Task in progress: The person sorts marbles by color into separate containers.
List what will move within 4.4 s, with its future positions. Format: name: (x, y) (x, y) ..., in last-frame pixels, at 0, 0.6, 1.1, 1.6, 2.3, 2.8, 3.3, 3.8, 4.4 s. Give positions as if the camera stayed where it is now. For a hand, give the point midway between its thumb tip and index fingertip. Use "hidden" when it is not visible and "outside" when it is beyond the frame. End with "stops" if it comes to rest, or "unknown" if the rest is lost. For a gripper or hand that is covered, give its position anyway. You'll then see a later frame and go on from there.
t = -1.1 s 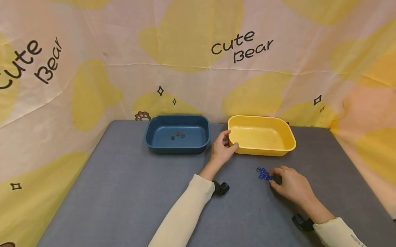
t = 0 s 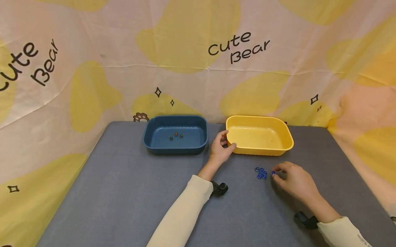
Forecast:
blue glass marble: (273, 173) (275, 159) (274, 144) (267, 136) (259, 134) (256, 138) (254, 138) stops
right hand: (271, 175) (274, 161) (272, 147) (266, 139) (257, 137) (254, 138) (252, 138) (251, 138) (250, 134)

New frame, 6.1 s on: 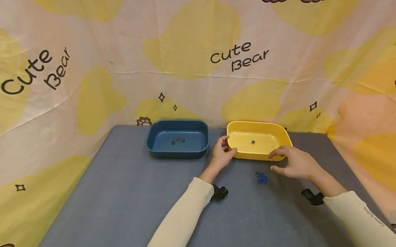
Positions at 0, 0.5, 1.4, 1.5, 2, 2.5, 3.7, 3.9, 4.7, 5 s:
blue glass marble: (265, 182) (265, 182) (265, 182) (265, 182) (264, 181) (265, 180) (265, 152) (264, 147) (260, 139) (259, 140)
right hand: (268, 164) (268, 179) (264, 183) (264, 183) (263, 183) (263, 182) (264, 154) (263, 148) (258, 140) (258, 140)

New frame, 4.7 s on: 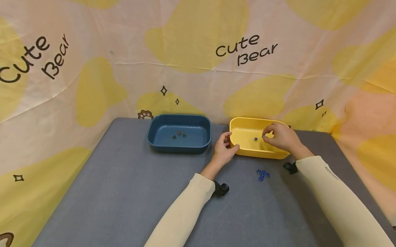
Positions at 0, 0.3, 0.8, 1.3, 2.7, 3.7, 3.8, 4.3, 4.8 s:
right hand: (262, 138) (262, 137) (261, 140) (260, 140) (267, 140) (275, 163) (274, 165) (270, 174) (269, 175)

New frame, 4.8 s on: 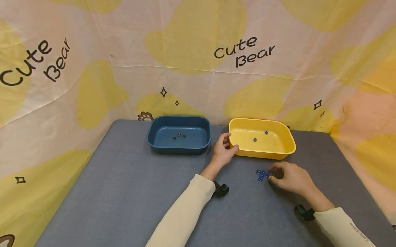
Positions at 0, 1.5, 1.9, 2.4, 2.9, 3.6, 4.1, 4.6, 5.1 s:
blue glass marble: (268, 175) (270, 171) (273, 165) (274, 153) (269, 143) (262, 141) (262, 142) (260, 141) (260, 138)
right hand: (268, 175) (268, 174) (271, 168) (273, 157) (268, 144) (262, 142) (262, 144) (261, 143) (260, 137)

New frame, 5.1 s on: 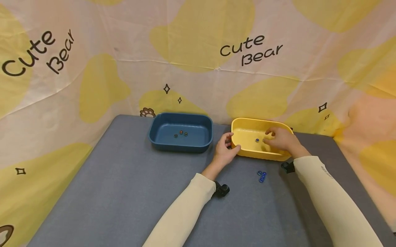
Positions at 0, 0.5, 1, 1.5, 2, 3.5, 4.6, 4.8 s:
blue glass marble: (264, 174) (264, 174) (264, 174) (264, 174) (264, 174) (264, 173) (267, 168) (269, 164)
right hand: (262, 138) (266, 137) (268, 141) (271, 147) (272, 159) (263, 174) (266, 169) (267, 165)

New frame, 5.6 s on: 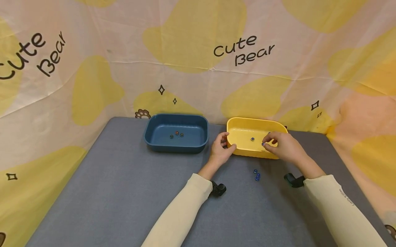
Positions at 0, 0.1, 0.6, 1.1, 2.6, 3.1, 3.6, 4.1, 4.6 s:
blue glass marble: (264, 144) (263, 142) (262, 140) (260, 141) (258, 142) (257, 140) stops
right hand: (262, 146) (262, 144) (260, 141) (259, 140) (256, 142) (256, 136) (261, 139) (265, 149) (260, 160)

